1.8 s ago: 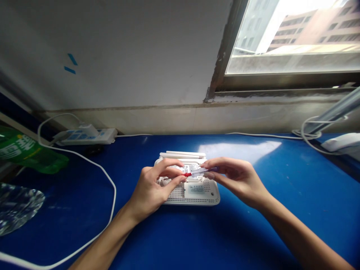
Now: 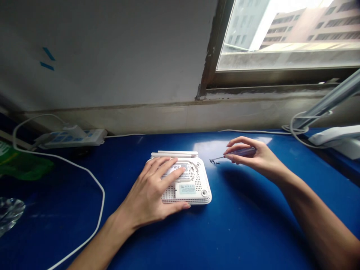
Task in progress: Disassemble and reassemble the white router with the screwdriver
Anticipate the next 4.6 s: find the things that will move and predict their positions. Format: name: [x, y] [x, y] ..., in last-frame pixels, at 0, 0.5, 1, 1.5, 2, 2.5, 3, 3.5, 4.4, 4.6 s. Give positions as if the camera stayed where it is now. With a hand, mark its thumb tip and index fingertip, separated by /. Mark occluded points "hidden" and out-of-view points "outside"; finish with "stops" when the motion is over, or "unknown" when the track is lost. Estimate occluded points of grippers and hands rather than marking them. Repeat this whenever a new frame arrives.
white router: [179, 180] [179, 180] [179, 180] [179, 180] [179, 180] [179, 180] [179, 180] [177, 176] [172, 174] [172, 174]
screwdriver with clear handle and red collar: [233, 154] [228, 155] [223, 159] [225, 159] [234, 156] [229, 173] [226, 176] [239, 157] [223, 167] [221, 168]
small black screw: [212, 161] [212, 161] [212, 161] [212, 161] [211, 163] [202, 190] [202, 193] hidden hidden hidden
small black screw: [218, 164] [218, 164] [218, 164] [218, 164] [218, 164] [218, 164] [218, 164] [215, 164] [194, 182] [194, 182]
left hand: [185, 202]/[185, 168] [186, 203]/[185, 169] [186, 203]/[185, 169] [186, 203]/[185, 168] [186, 204]/[185, 168] [185, 204]/[185, 168] [186, 202]/[186, 168] [186, 193]/[182, 163] [169, 170]/[169, 159] [169, 170]/[169, 159]
right hand: [226, 155]/[229, 148] [222, 155]/[226, 147] [218, 163]/[220, 153] [220, 159]/[223, 151] [227, 158]/[230, 149] [227, 176]/[224, 161] [224, 183]/[220, 168] [232, 160]/[234, 149] [218, 171]/[218, 156] [216, 171]/[215, 158]

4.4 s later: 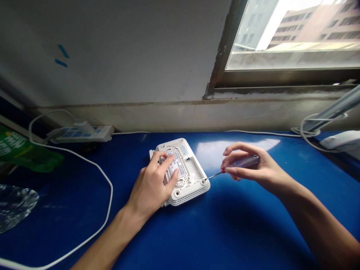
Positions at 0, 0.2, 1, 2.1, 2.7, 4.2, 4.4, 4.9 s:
white router: [179, 172] [178, 172] [179, 172] [177, 159] [184, 162] stops
screwdriver with clear handle and red collar: [231, 167] [230, 168] [232, 168] hidden [207, 163] stops
left hand: [175, 168]/[176, 157] [175, 168]/[176, 157] [181, 173]/[177, 158] [182, 186]/[182, 155] [184, 191]/[187, 159] stops

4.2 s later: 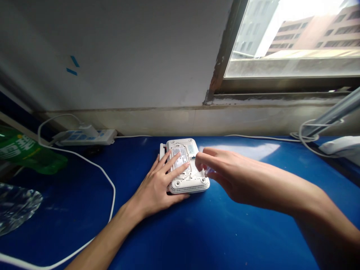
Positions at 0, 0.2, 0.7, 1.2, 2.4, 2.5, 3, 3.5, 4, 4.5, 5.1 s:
right hand: [213, 172]/[198, 171] [207, 168]/[208, 171] [206, 169]/[208, 174] [207, 169]/[203, 172] [210, 173]/[200, 171] [211, 172]/[204, 174] [212, 171]/[199, 171] [213, 172]/[206, 178] [212, 175]/[194, 171] [214, 173]/[196, 169] [215, 173]/[197, 169]

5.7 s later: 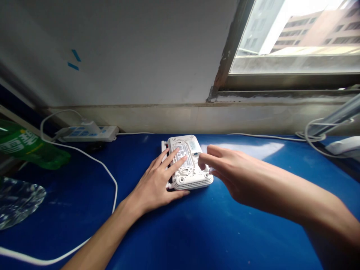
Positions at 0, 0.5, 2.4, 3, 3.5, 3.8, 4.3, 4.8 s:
white router: [187, 163] [187, 163] [187, 163] [187, 163] [187, 163] [187, 163] [187, 163] [189, 175]
screwdriver with clear handle and red collar: [211, 170] [215, 167] [210, 169] [209, 170] [208, 173] [211, 170] [224, 161] [231, 147]
right hand: [226, 174]/[203, 172] [220, 170]/[203, 166] [223, 169]/[212, 177] [220, 169]/[215, 174] [219, 168]/[214, 175] [218, 169]/[211, 172] [227, 164]/[222, 166] [226, 146]/[224, 148]

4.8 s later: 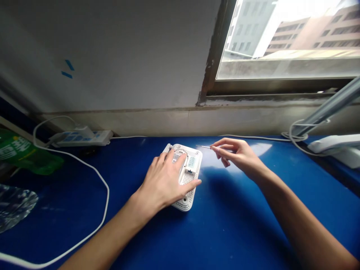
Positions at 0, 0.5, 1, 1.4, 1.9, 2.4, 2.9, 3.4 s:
white router: [179, 176] [176, 170] [173, 164] stops
screwdriver with clear handle and red collar: [217, 149] [229, 161] [218, 166] [197, 170] [201, 165] [201, 161] [199, 161] [199, 164]
left hand: [200, 181]/[187, 155] [179, 195]/[193, 162] [195, 184]/[187, 153] [183, 185]/[184, 158] stops
right hand: [211, 148]/[212, 150] [226, 163]/[222, 163] [215, 172]/[212, 172] [209, 169]/[205, 180] [201, 164]/[188, 162] [198, 162]/[189, 159] [199, 165]/[185, 160] [201, 168]/[185, 162]

